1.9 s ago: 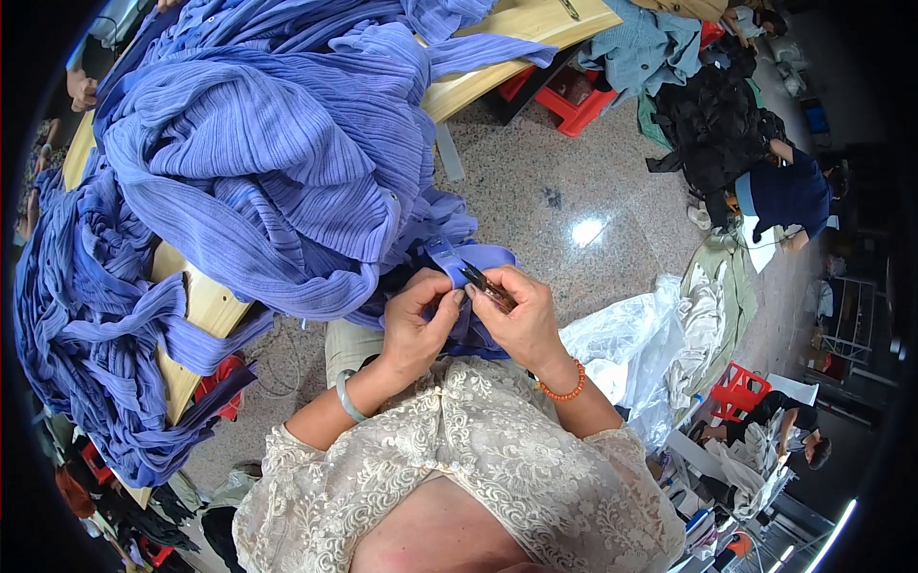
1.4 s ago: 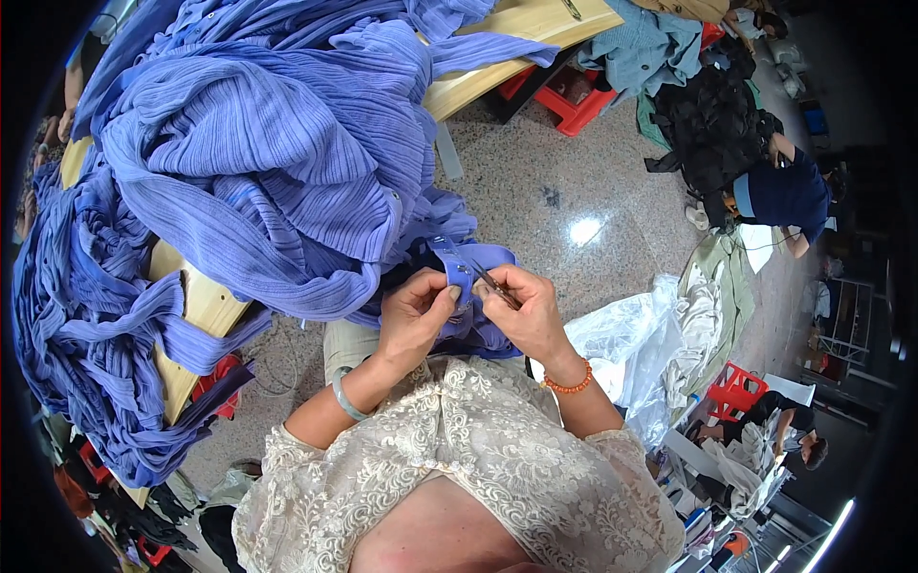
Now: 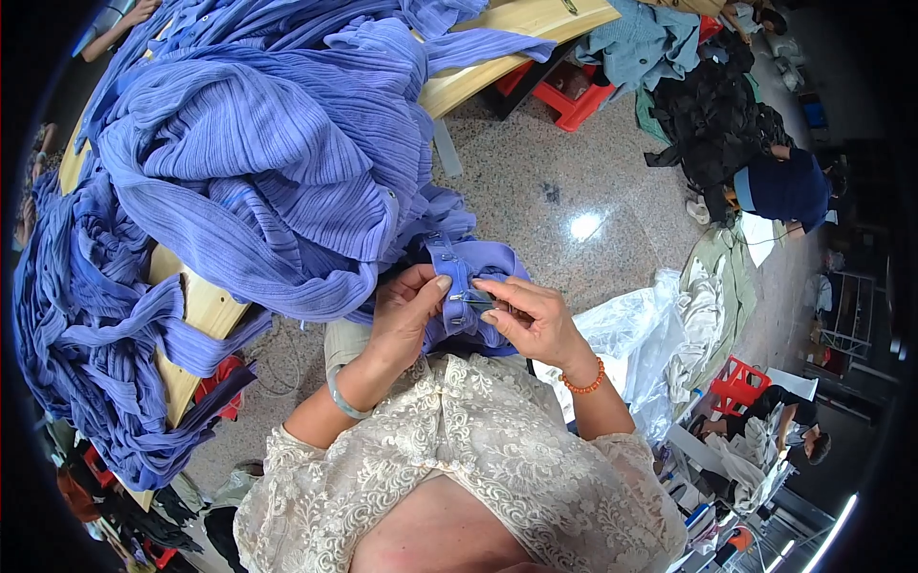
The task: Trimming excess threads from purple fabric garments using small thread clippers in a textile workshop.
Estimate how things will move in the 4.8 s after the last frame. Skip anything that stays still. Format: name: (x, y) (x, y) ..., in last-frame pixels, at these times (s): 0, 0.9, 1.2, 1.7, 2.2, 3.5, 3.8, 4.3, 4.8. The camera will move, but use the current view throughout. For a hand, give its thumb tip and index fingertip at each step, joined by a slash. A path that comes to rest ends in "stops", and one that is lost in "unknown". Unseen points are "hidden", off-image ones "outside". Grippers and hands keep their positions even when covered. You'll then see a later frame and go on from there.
purple pleated garment: (459, 289) (462, 287) (462, 287) (474, 280) (456, 306) (471, 306) (467, 295) (466, 290) (470, 302)
small black thread clippers: (485, 299) (484, 303) (485, 304) (506, 279) (481, 272) (498, 260) (506, 234) (507, 250) (491, 283)
left hand: (444, 277)/(452, 273) (455, 286)/(460, 281) (457, 289)/(460, 285) (458, 279)/(464, 276) (448, 264)/(451, 259) (455, 258)/(465, 262) (458, 279)/(462, 263) (442, 277)/(460, 272) (452, 285)/(465, 270)
right hand: (490, 316)/(481, 284) (494, 317)/(485, 290) (494, 313)/(485, 293) (497, 301)/(497, 280) (472, 283)/(476, 270) (474, 264)/(471, 251) (475, 239)/(479, 250) (500, 263)/(501, 230) (493, 301)/(498, 266)

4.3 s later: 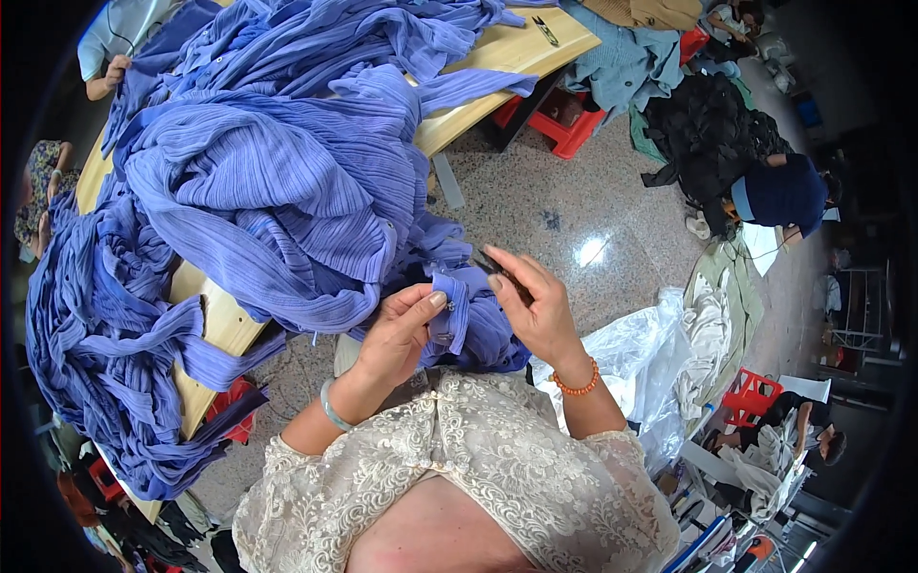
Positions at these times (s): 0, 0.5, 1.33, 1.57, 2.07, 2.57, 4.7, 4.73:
small black thread clippers: (498, 271) (484, 302) (496, 290) (484, 299) (492, 305) (498, 302) (519, 324) (523, 321)
left hand: (440, 297)/(456, 293) (449, 304)/(461, 291) (455, 313)/(461, 287) (453, 311)/(462, 286) (446, 300)/(453, 267) (449, 306)/(453, 268) (454, 303)/(446, 258) (453, 303)/(444, 257)
right hand: (491, 283)/(492, 253) (487, 318)/(489, 285) (491, 303)/(494, 272) (488, 311)/(488, 278) (495, 321)/(494, 287) (498, 319)/(501, 288) (505, 337)/(501, 310) (506, 338)/(501, 305)

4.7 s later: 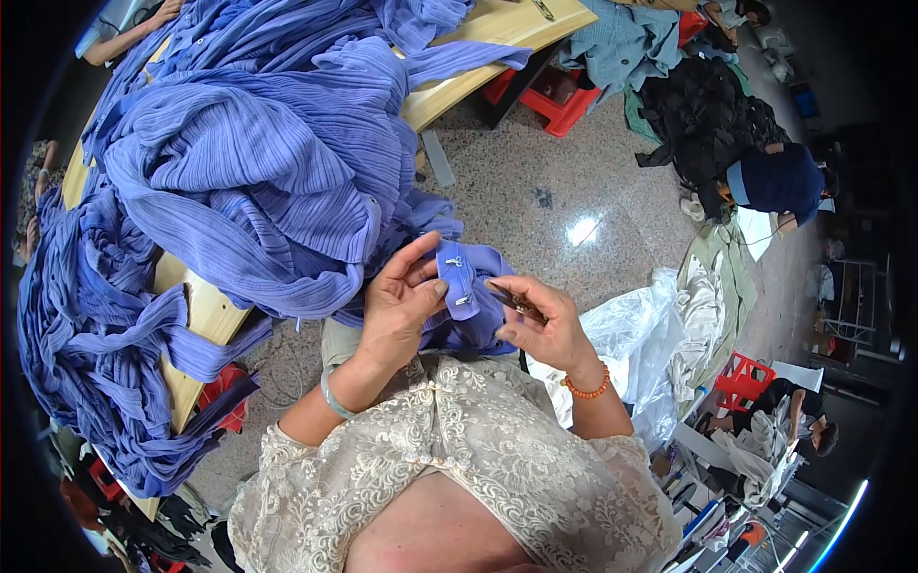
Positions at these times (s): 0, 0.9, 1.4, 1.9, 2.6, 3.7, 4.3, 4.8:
small black thread clippers: (516, 302) (486, 303) (501, 289) (490, 323) (493, 251) (493, 248) (494, 249) (467, 280)
left hand: (442, 283)/(432, 235) (446, 287)/(436, 236) (448, 286)/(438, 236) (450, 290)/(440, 238) (449, 296)/(433, 246) (452, 285)/(452, 270) (442, 294)/(447, 287) (434, 292)/(435, 283)
right hand: (498, 321)/(493, 286) (490, 318)/(488, 289) (499, 305)/(501, 280) (479, 337)/(477, 320) (474, 265)/(466, 252) (476, 262)/(469, 252) (475, 264)/(468, 252) (478, 298)/(479, 264)

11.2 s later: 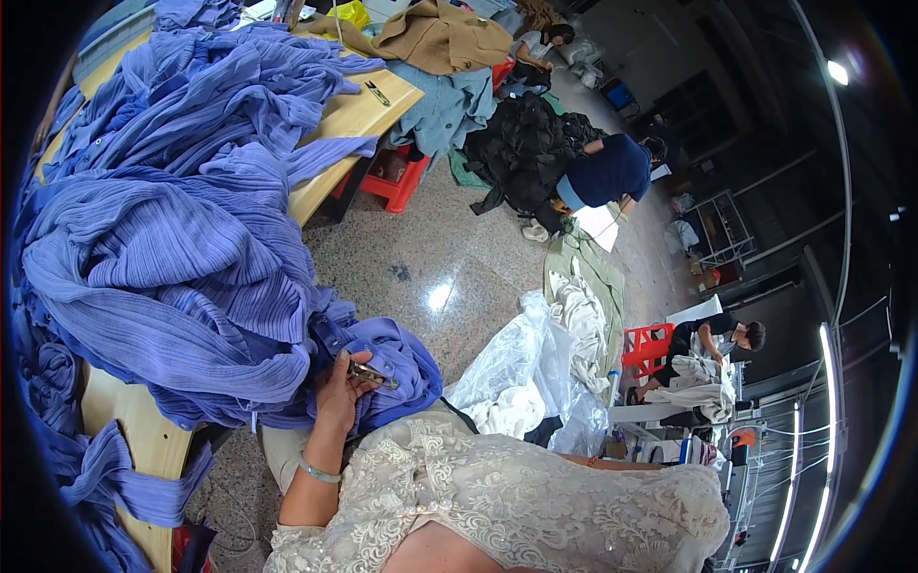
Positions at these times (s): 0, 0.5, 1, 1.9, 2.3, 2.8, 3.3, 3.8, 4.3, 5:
purple pleated garment: (380, 361) (382, 362) (380, 364) (351, 354) (348, 372) (467, 366) (587, 321) (553, 316) (533, 324) (652, 161)
small black thread clippers: (367, 374) (368, 377) (362, 378) (405, 331) (370, 336) (564, 323) (585, 300) (603, 279) (586, 261) hidden
left hand: (339, 351)/(367, 357) (340, 351)/(365, 358) (335, 355)/(359, 362) (408, 378)/(404, 365) (449, 408)/(446, 393) (428, 376)/(430, 334) (424, 283)/(419, 284) (541, 192)/(536, 198) (488, 282)/(476, 257) outside

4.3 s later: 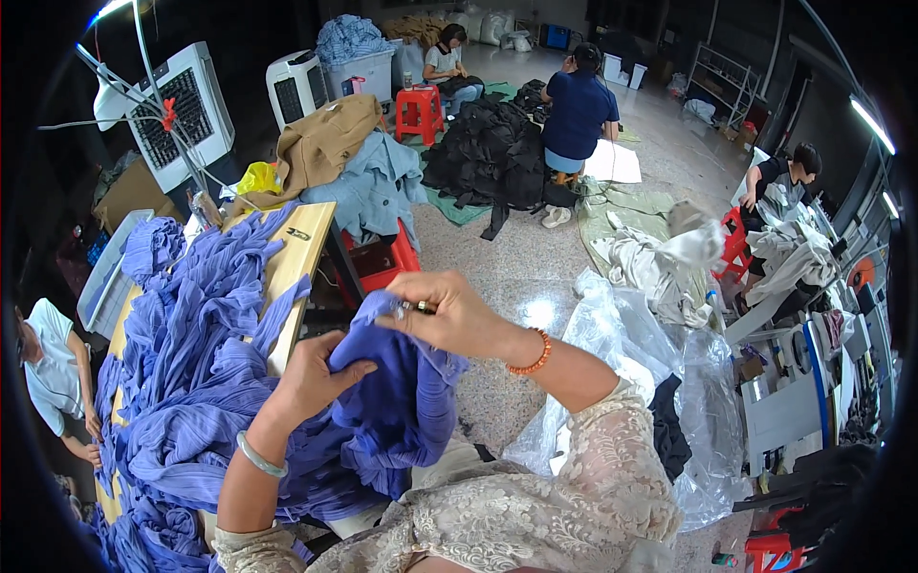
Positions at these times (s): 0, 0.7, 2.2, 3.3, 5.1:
purple pleated garment: (394, 394) (321, 213) (360, 332) (199, 379) (260, 454)
small black thread clippers: (417, 307) hidden (446, 92) (330, 281) (265, 364)
left hand: (371, 367)/(359, 350) (131, 147)/(121, 146) (370, 178)/(357, 136) (71, 286)/(75, 261) (273, 407)/(262, 380)
right hand: (382, 321)/(379, 314) outside (405, 128)/(400, 122) (316, 249)/(301, 277) (256, 360)/(249, 365)

